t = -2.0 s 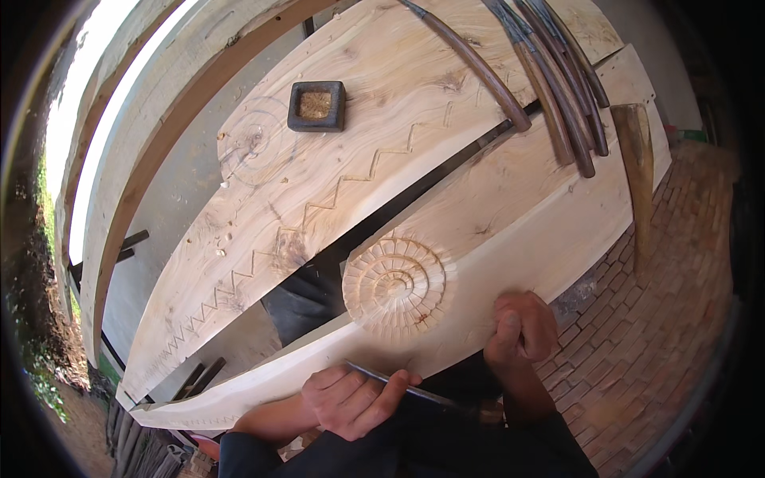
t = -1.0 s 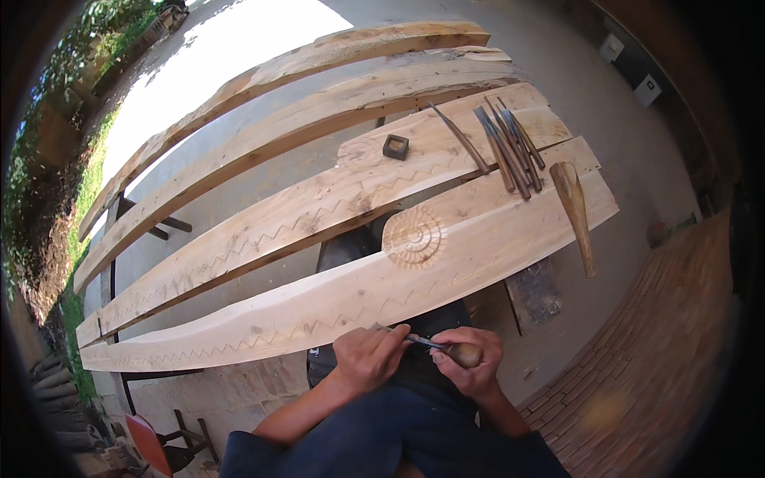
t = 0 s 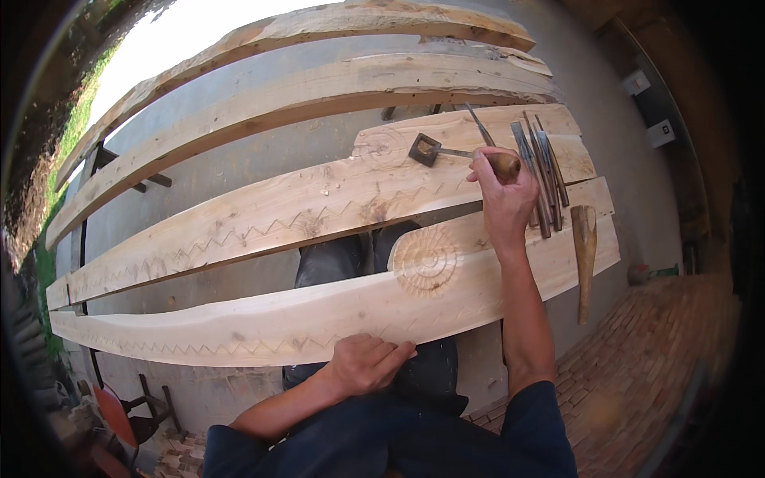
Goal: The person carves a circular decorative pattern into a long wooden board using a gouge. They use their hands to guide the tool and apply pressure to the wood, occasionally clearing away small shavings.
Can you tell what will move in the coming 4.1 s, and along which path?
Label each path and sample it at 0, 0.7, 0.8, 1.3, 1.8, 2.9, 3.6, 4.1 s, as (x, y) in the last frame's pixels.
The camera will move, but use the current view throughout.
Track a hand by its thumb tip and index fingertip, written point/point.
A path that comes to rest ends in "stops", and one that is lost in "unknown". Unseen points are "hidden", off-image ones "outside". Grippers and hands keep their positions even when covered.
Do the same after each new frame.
carving gouge with brown wooden handle: (473, 155) (469, 186) (450, 193) (431, 188) (452, 194) (499, 229) (410, 340) (434, 341)
left hand: (406, 352)/(411, 344) (386, 247)/(390, 240) (395, 236)/(400, 230) (388, 223)/(401, 218) (382, 220)/(397, 207) (417, 332)/(428, 319) (417, 340)/(429, 312) (426, 331)/(428, 313)
right hand: (478, 155)/(479, 154) (464, 152)/(446, 159) (457, 141)/(428, 158) (449, 138)/(420, 150) (478, 134)/(458, 137) (576, 179)/(535, 185) (371, 423)/(390, 389) (456, 436)/(443, 395)

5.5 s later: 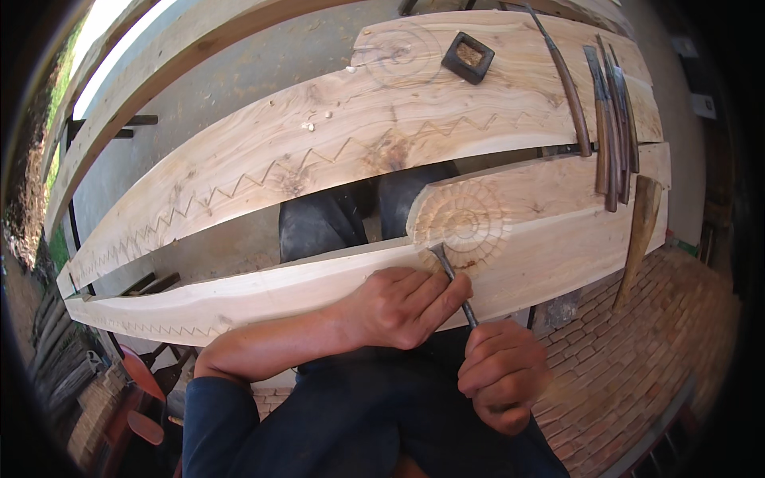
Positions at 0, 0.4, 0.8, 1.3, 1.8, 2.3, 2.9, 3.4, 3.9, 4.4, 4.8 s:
carving gouge with brown wooden handle: (471, 319) (468, 317) (462, 330) (462, 324) (459, 322) (463, 330) (437, 170) (436, 173) (426, 177) (457, 176) (428, 178)
left hand: (454, 293)/(461, 276) (450, 292)/(459, 275) (452, 297)/(457, 282) (449, 296)/(457, 280) (448, 297)/(456, 279) (454, 278)/(455, 251) (440, 221)/(443, 213) (440, 218)/(441, 212) (434, 219)/(436, 213) (440, 227)/(444, 215) (434, 224)/(435, 217)
right hand: (512, 425)/(477, 394) (505, 419)/(471, 395) (483, 435)/(458, 402) (469, 431)/(455, 398) (489, 426)/(453, 397) (376, 454)/(412, 352) (400, 57)/(409, 126) (399, 44)/(403, 122) (346, 89)/(377, 131) (405, 20)/(424, 118) (355, 95)/(394, 155)

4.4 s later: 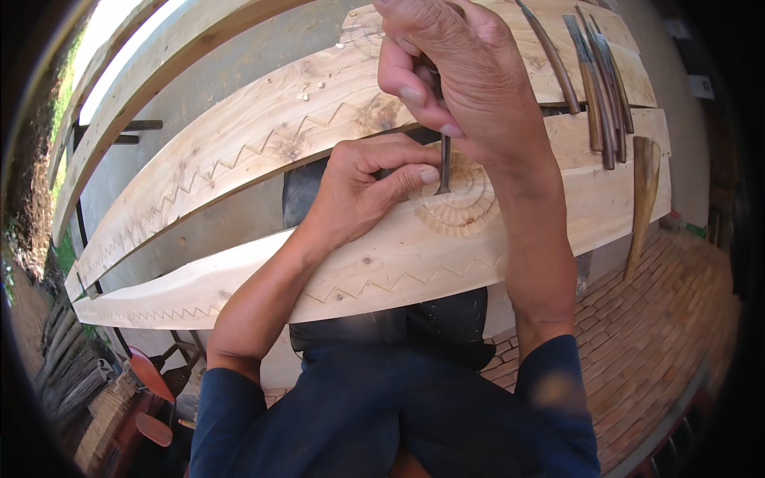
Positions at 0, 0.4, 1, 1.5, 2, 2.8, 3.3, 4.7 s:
carving gouge with brown wooden handle: (441, 114) (416, 124) (416, 123) (397, 134) (464, 296) (455, 281) (456, 267) (443, 262)
left hand: (435, 180)/(439, 170) (430, 181)/(431, 175) (428, 180)/(432, 175) (427, 185)/(432, 173) (446, 290)/(450, 277) (447, 269)/(451, 249) (438, 269)/(456, 234) (436, 259)/(449, 232)
right hand: outside/(397, 50) (335, 32)/(379, 95) (330, 37)/(378, 94) (295, 65)/(344, 100) (441, 457)/(458, 382) (431, 428)/(452, 361) (453, 408)/(452, 353) (429, 414)/(427, 348)

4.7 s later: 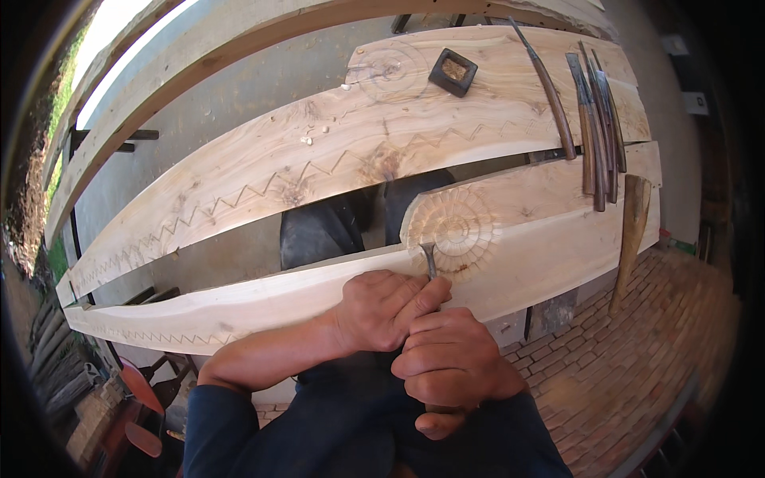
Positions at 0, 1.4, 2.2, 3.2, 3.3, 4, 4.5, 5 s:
carving gouge with brown wooden handle: (436, 311) (431, 166) (425, 165) (480, 234) (474, 321) (460, 318) (456, 311) (455, 310)
left hand: (430, 301)/(442, 279) (434, 219)/(436, 209) (431, 215)/(433, 209) (433, 262)/(442, 237) (427, 288)/(450, 261) (430, 293)/(453, 271) (431, 288)/(450, 266) (427, 291)/(449, 265)
right hand: (424, 445)/(421, 387) (400, 52)/(389, 96) (366, 92)/(367, 80) (484, 232)/(464, 253) (437, 457)/(455, 381) (496, 450)/(460, 393) (483, 443)/(459, 385) (474, 439)/(458, 385)

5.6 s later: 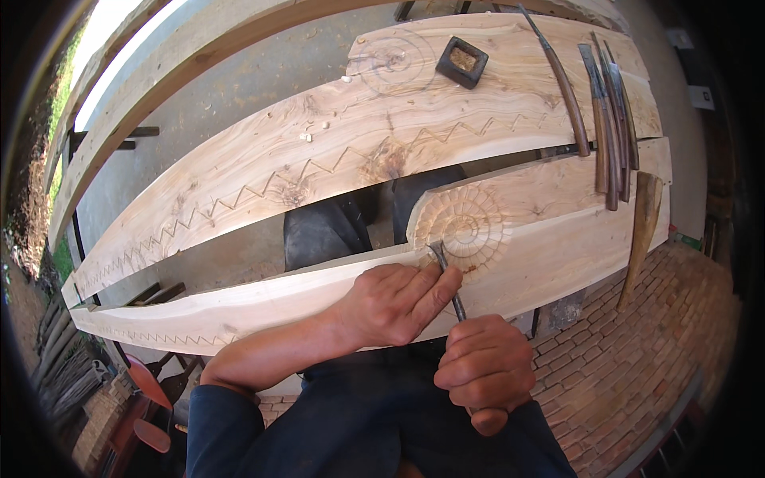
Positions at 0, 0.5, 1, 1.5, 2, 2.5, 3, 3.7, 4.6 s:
carving gouge with brown wooden handle: (460, 313) (428, 341) (441, 324) (440, 316) (444, 311) (446, 308) (437, 322) (436, 314) (461, 146)
left hand: (435, 289)/(452, 268) (427, 308)/(434, 294) (428, 296)/(450, 275) (427, 293)/(451, 267) (429, 288)/(451, 263) (424, 291)/(450, 261) (426, 297)/(450, 269) (425, 295)/(445, 265) (442, 202)/(444, 186)
right hand: (464, 428)/(460, 391) (398, 466)/(417, 427) (396, 433)/(417, 399) (393, 425)/(417, 393) (414, 428)/(432, 393) (417, 422)/(440, 391) (379, 425)/(407, 398) (386, 426)/(414, 389) (502, 32)/(445, 70)

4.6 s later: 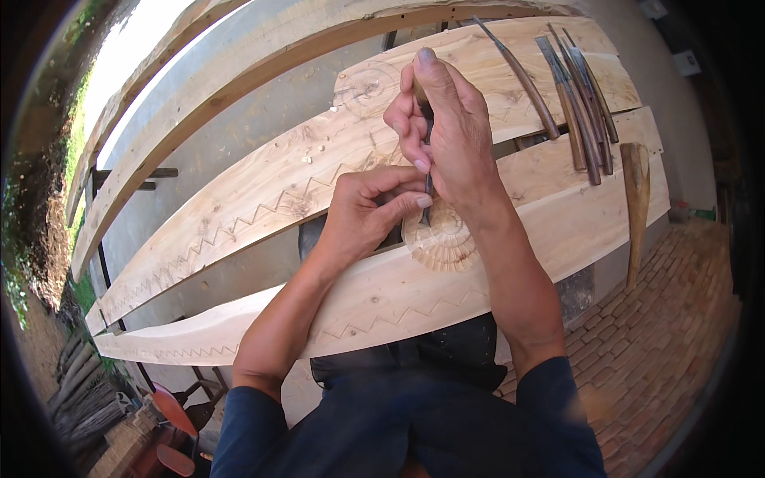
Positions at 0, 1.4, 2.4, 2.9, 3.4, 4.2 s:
carving gouge with brown wooden handle: (428, 146) (421, 157) (411, 159) (413, 154) (495, 126) (471, 45)
left hand: (426, 199)/(427, 186) (427, 206)/(425, 196) (424, 203)/(421, 192) (422, 203)/(420, 195) (399, 170)/(415, 167) (367, 161)/(368, 140)
right hand: (431, 46)/(400, 87) (416, 58)/(398, 105) (387, 67)/(385, 112) (402, 54)/(387, 109) (534, 42)/(504, 75) outside/(484, 19)

